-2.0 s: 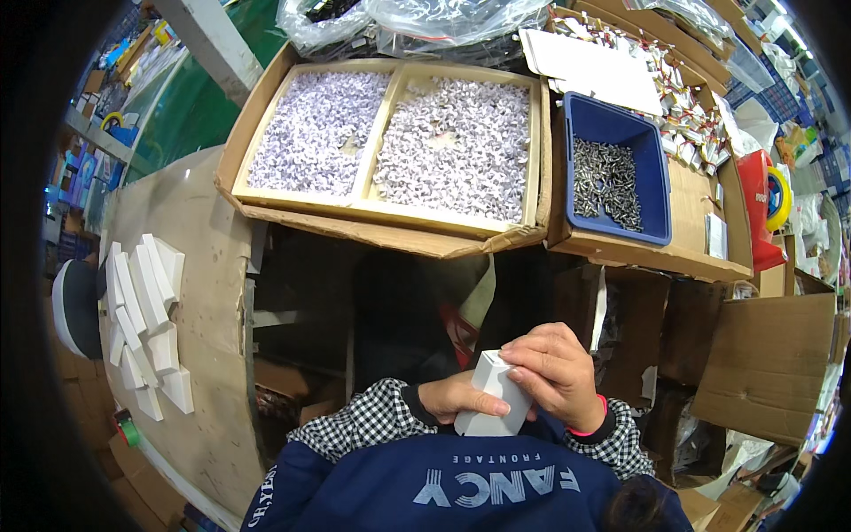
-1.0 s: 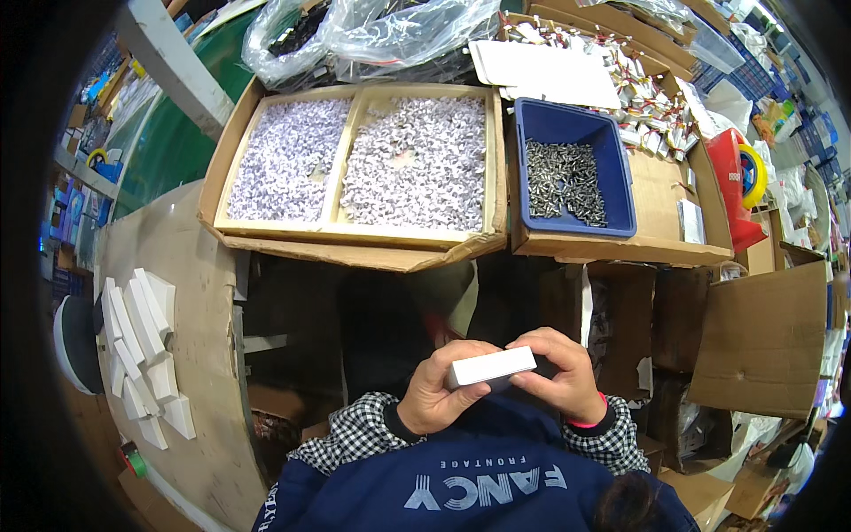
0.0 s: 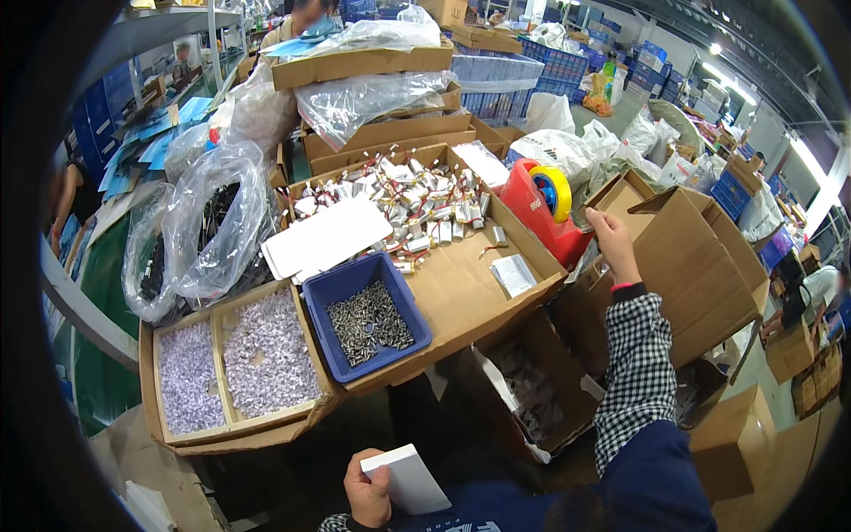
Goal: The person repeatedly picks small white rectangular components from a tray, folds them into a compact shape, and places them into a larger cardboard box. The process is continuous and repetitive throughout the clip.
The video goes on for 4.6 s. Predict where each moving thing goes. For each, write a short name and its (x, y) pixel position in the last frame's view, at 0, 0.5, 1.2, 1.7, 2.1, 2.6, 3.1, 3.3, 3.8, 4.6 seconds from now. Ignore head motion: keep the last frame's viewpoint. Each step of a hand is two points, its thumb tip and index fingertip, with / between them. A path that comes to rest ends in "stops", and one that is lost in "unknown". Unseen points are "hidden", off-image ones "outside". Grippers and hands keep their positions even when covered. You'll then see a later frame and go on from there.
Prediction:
small white cardboard box: (410, 481) (411, 482) (416, 484) (416, 483) (417, 485) (378, 476) (370, 467) (376, 466) stops
left hand: (384, 467)/(382, 454) (384, 471)/(382, 455) (391, 468)/(386, 457) (390, 470)/(382, 453) (390, 470)/(385, 459) (353, 468)/(344, 457) (387, 481)/(358, 456) (395, 484)/(362, 457) (400, 486)/(361, 458) (398, 482)/(366, 468)
right hand: (590, 210)/(587, 215) (588, 216)/(583, 215) (600, 243)/(593, 245) (585, 246)/(578, 251) (582, 244)/(576, 249) (593, 301)/(584, 309) (391, 462)/(397, 467) (389, 464)/(396, 467) stops

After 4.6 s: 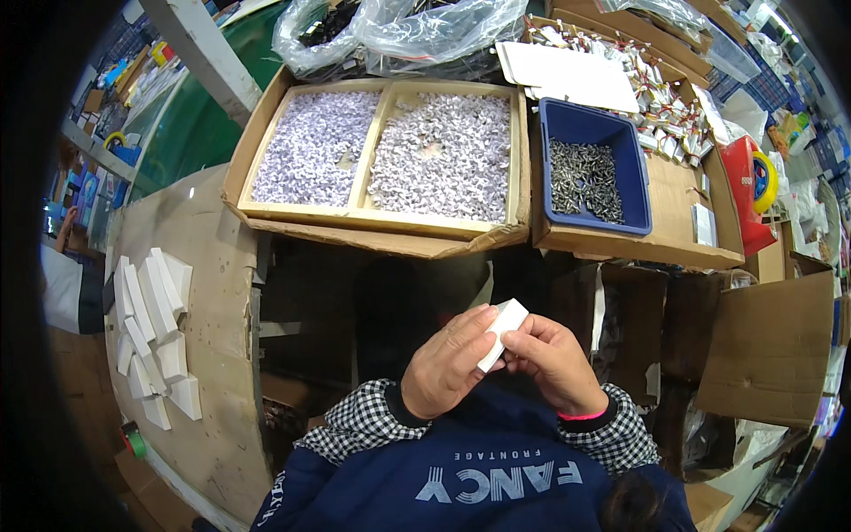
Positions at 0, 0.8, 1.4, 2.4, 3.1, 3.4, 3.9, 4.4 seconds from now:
small white cardboard box: (500, 334) (479, 338) (522, 383) (474, 364) (459, 346) (492, 358) (479, 366) (434, 340)
flat silvery packet: (703, 225) (703, 225) (703, 225) (696, 227) (710, 243) (597, 350) (488, 349) hidden
left hand: (499, 361)/(495, 331) (463, 336)/(450, 300) (498, 415)/(513, 350) (457, 415)/(500, 353) (421, 396)/(498, 330) (444, 414)/(523, 362) (443, 414)/(519, 339) (391, 388)/(473, 318)
right hand: (509, 335)/(510, 343) (475, 361)/(478, 333) (581, 370)/(566, 346) (706, 215)/(700, 210) (736, 245)/(738, 231) (641, 330)/(650, 335) (532, 361)/(512, 346) (679, 132)/(674, 131)

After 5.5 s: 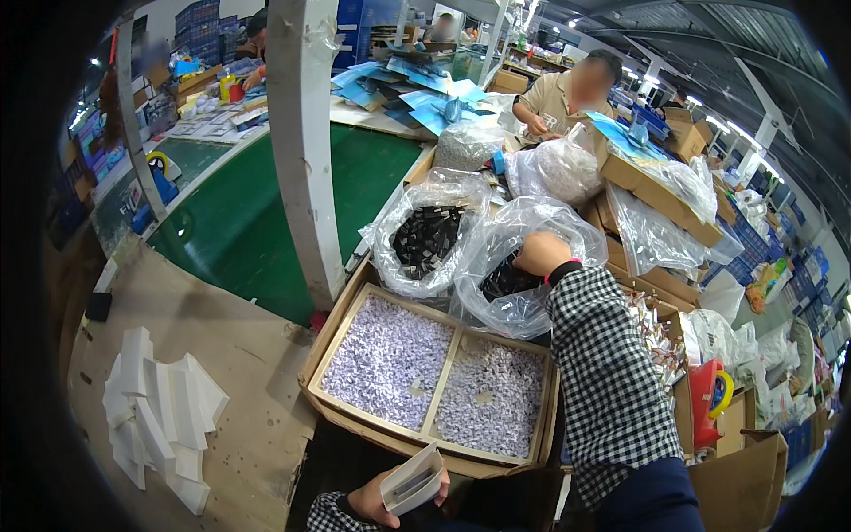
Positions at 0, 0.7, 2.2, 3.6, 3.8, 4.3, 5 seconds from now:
small white cardboard box: (414, 481) (416, 483) (460, 494) (420, 476) (403, 473) (425, 483) (443, 496)
black USB adapter: hidden hidden hidden hidden hidden (455, 470) (451, 505)
left hand: (391, 528)/(437, 453) (405, 530)/(442, 457) outside/(478, 458) (398, 524)/(444, 450) (387, 518)/(432, 450) (423, 531)/(432, 444) outside/(446, 454)
right hand: (523, 255)/(528, 253) (646, 378)/(644, 376) (532, 459)/(507, 445) (433, 237)/(434, 237) (431, 241)/(436, 245) (477, 445)/(463, 436) (496, 512)/(465, 497)

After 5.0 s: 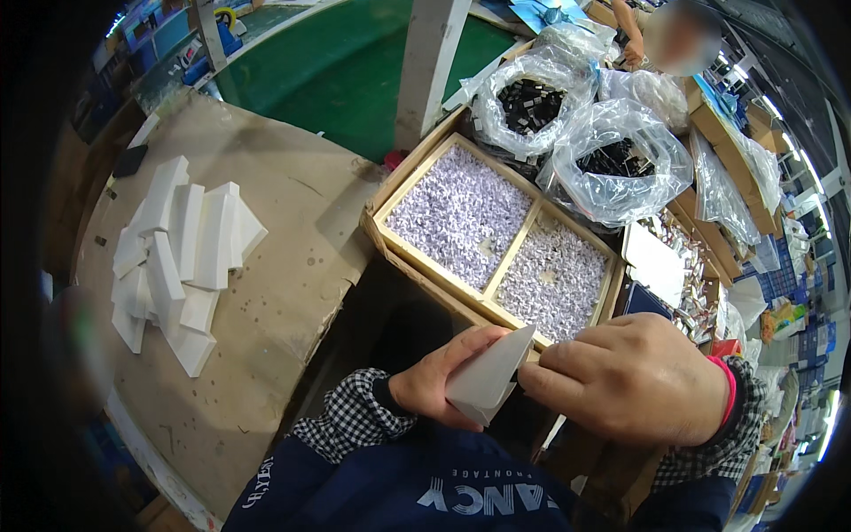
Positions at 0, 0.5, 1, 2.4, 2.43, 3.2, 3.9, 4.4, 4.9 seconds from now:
small white cardboard box: (488, 376) (477, 374) (459, 380) (486, 375) (486, 375) (485, 338) (457, 362) (508, 391) (512, 384)
left hand: (478, 440)/(506, 325) (474, 431)/(491, 326) (460, 443)/(478, 324) (461, 421)/(509, 357) (461, 421)/(508, 357) (473, 388)/(500, 314) (464, 419)/(461, 308) (499, 443)/(529, 348) (498, 439)/(534, 361)
right hand: (568, 394)/(542, 368) (533, 396)/(531, 380) (584, 348)/(573, 340) (567, 278)/(567, 270) (562, 273)/(562, 265) (512, 225)/(514, 217) (493, 360)/(482, 341) (541, 407)/(549, 378) (629, 348)/(634, 334)

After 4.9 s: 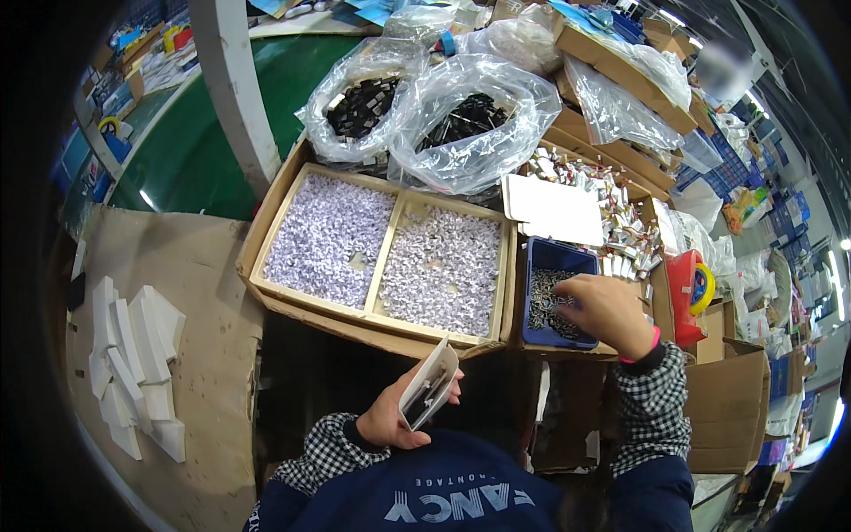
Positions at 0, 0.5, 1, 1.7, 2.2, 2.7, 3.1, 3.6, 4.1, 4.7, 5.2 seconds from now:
small white cardboard box: (428, 387) (429, 386) (446, 398) (392, 396) (344, 402) (392, 433) (408, 422) (401, 425) (410, 422) (407, 434) (414, 436)
left hand: (427, 446)/(451, 356) (430, 442)/(452, 364) (451, 449)/(460, 359) (380, 422)/(417, 381) (350, 402)/(379, 370) (388, 429)/(409, 406) (396, 403)/(410, 399) (376, 417)/(374, 394) (395, 411)/(398, 392) (389, 411)/(399, 396) (404, 425)/(411, 407)
right hand: (558, 307)/(560, 290) (553, 303)/(553, 296) (471, 397)/(460, 382) (410, 400)/(400, 380) (366, 408)/(353, 395) (403, 430)/(395, 422) (426, 416)/(423, 410) (420, 408)/(414, 391) (421, 410)/(412, 400) (426, 415)/(422, 402) (434, 425)/(427, 412)

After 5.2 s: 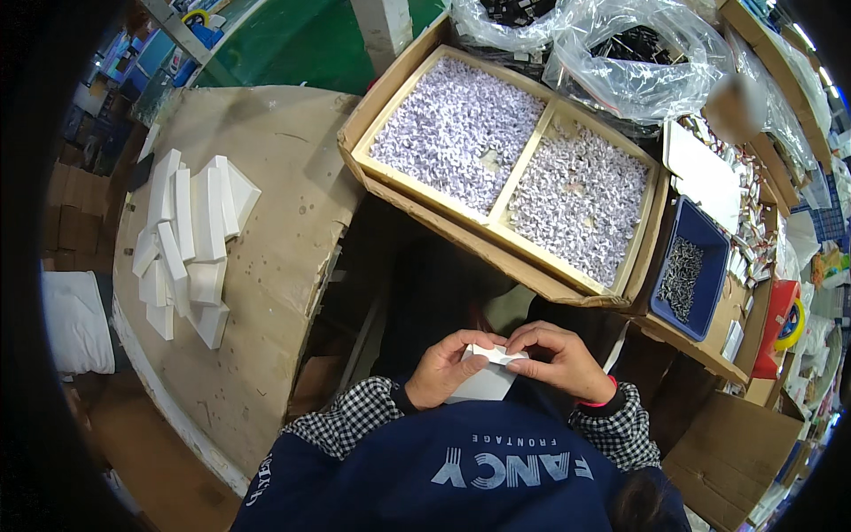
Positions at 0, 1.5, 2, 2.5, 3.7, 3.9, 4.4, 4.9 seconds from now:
small white cardboard box: (487, 374) (496, 377) (494, 377) (474, 383) (491, 365) stops
left hand: (481, 359)/(495, 341) (506, 392)/(500, 347) (501, 391)/(500, 351) (462, 383)/(472, 362) (487, 355)/(486, 328) (484, 339)/(483, 316) (489, 347)/(488, 322) (489, 351)/(489, 325)
right hand: (512, 369)/(510, 352) (522, 370)/(518, 358) (516, 386)/(520, 367) (495, 390)/(495, 367) (740, 360)/(740, 356) (786, 362)/(782, 358) (783, 360)/(779, 356) (765, 384)/(758, 379)

